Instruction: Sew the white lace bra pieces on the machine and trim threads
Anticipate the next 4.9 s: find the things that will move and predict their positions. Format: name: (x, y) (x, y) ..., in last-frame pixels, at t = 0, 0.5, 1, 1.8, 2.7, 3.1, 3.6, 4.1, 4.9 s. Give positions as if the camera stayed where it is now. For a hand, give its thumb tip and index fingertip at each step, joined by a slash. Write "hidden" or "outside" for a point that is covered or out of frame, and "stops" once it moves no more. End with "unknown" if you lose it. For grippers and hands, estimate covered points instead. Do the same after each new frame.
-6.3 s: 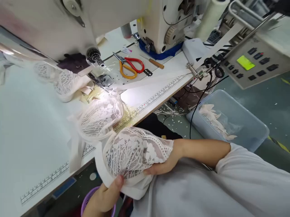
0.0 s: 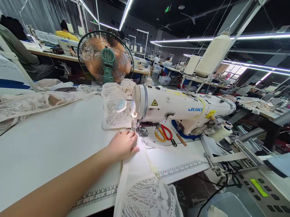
white lace bra: (145, 198) (144, 192) (138, 185) (126, 174) (124, 169) (122, 167) (116, 163) (113, 169) (116, 170)
left hand: (137, 148)/(137, 138) (137, 143)/(136, 139) (142, 153)/(138, 154) (139, 146)/(137, 146) (139, 144)/(138, 140) (138, 143)/(136, 134) (125, 143)/(134, 139) (132, 144)/(130, 147) (134, 145)/(132, 152)

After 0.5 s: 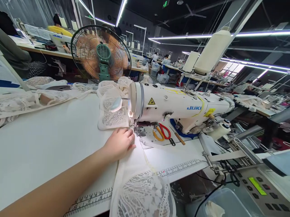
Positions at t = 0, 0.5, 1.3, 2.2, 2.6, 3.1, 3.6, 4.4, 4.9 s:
white lace bra: (141, 194) (135, 188) (121, 177) (120, 172) (118, 170) (112, 165) (109, 172) (112, 172) (113, 173)
left hand: (134, 144)/(133, 139) (139, 154)/(135, 155) (136, 147)/(134, 147) (137, 144)/(135, 140) (136, 143)/(133, 134) (122, 144)/(131, 139) (128, 145)/(126, 148) (131, 146)/(129, 153) (131, 150)/(135, 154)

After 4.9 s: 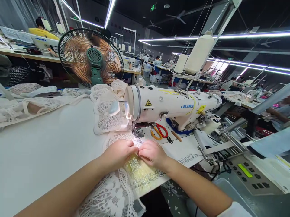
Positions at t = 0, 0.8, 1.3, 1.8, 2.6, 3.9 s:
white lace bra: (116, 176) (117, 172) (119, 166) (118, 162) (120, 158) (126, 157)
right hand: (139, 155)/(139, 158) (138, 147)/(137, 148) (139, 144)/(135, 142) (143, 142)/(141, 144) (144, 140)/(140, 141) (138, 154)/(142, 161)

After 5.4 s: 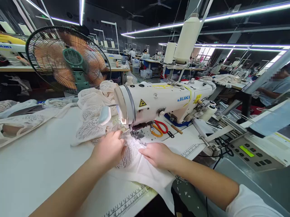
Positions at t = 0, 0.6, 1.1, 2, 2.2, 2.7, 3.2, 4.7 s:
white lace bra: (130, 156) (129, 145) (126, 141) (122, 131) (123, 127) (118, 127) (117, 126) (115, 125)
left hand: (125, 146)/(121, 149) (123, 155)/(118, 138) (117, 148)/(118, 134) (113, 135)/(112, 126) (123, 138)/(121, 136) (142, 172)/(140, 162) (134, 162)/(140, 159) (124, 147)/(132, 144)
right hand: (145, 157)/(143, 156) (141, 152)/(137, 147) (142, 154)/(134, 142) (154, 162)/(148, 160) (157, 166)/(155, 169) (157, 165)/(153, 166) (150, 157)/(146, 156) (144, 155)/(138, 147)

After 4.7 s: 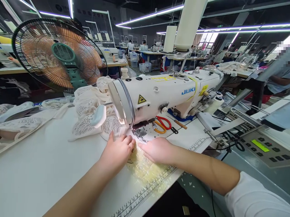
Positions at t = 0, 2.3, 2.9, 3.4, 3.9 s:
white lace bra: (112, 125) (96, 126) (117, 162) (157, 209) outside
scissors with orange and red handles: (160, 124) (156, 129) outside outside outside
left hand: (125, 147)/(134, 143) (122, 140)/(120, 138) outside outside unknown
right hand: (147, 154)/(140, 146) (155, 127)/(157, 122) outside outside outside

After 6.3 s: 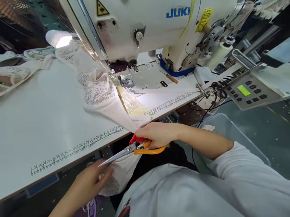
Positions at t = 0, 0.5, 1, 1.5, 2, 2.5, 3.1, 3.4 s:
white lace bra: (119, 176) (139, 166) (142, 164) (141, 164) (134, 161) (137, 160) stops
scissors with orange and red handles: (137, 147) (131, 147) (125, 146) (126, 148) (157, 148) (163, 153) (156, 154) (155, 155)
left hand: (117, 168)/(115, 168) (135, 155)/(135, 154) (135, 155)/(133, 155) (133, 152)/(130, 145) (127, 150)/(128, 153) (127, 148)/(129, 155) (135, 148)/(133, 155) (133, 148)/(133, 157)
right hand: (146, 147)/(140, 146) (141, 147)/(141, 141) (136, 148)/(138, 141) (135, 149)/(137, 141) (156, 170)/(162, 151) (160, 170)/(168, 156) (153, 170)/(160, 159) (150, 170)/(159, 158)

